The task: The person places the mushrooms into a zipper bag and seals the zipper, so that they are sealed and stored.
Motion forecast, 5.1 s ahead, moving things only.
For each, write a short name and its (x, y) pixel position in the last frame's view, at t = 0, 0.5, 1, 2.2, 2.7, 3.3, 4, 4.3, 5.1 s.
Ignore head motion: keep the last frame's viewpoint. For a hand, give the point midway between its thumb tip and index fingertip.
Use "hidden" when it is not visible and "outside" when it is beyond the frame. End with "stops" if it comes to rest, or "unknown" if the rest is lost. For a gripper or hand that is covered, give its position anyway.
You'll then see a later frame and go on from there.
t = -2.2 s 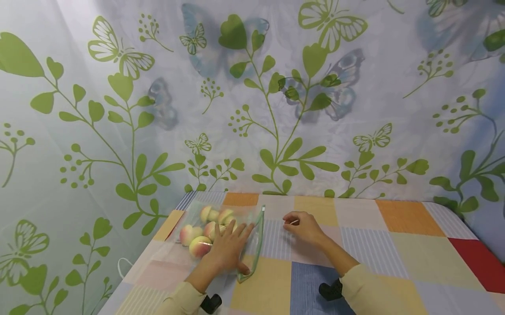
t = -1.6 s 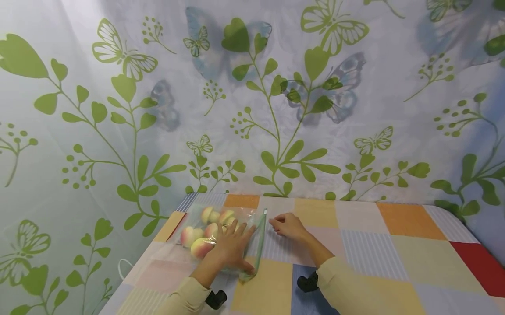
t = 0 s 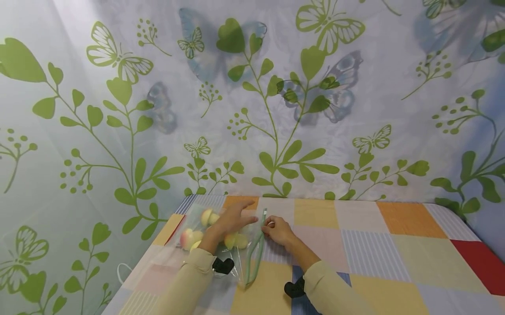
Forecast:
right hand: (266, 229) (266, 229) (266, 229) (265, 215) (265, 218) (264, 224) (264, 228) (264, 229) (264, 234)

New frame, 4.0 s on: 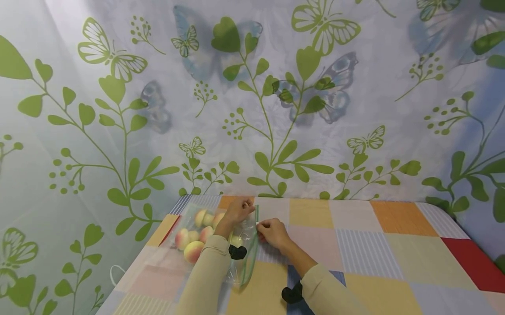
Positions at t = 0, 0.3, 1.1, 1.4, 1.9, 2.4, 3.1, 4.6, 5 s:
right hand: (260, 228) (260, 230) (260, 235) (259, 236) (259, 239) (258, 243) (258, 245) (257, 254) (257, 255)

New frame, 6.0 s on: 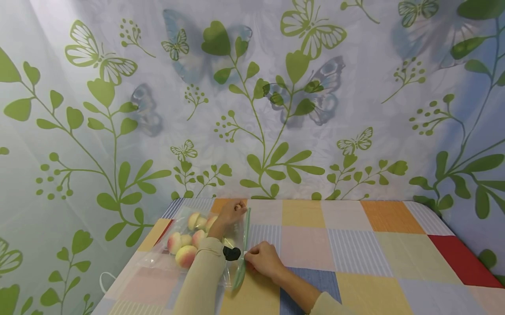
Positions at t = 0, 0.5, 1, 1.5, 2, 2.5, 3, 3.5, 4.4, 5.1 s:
right hand: (249, 262) (248, 266) (248, 269) (248, 271) (248, 273) (248, 274) (247, 279) (246, 282) (245, 293) unknown

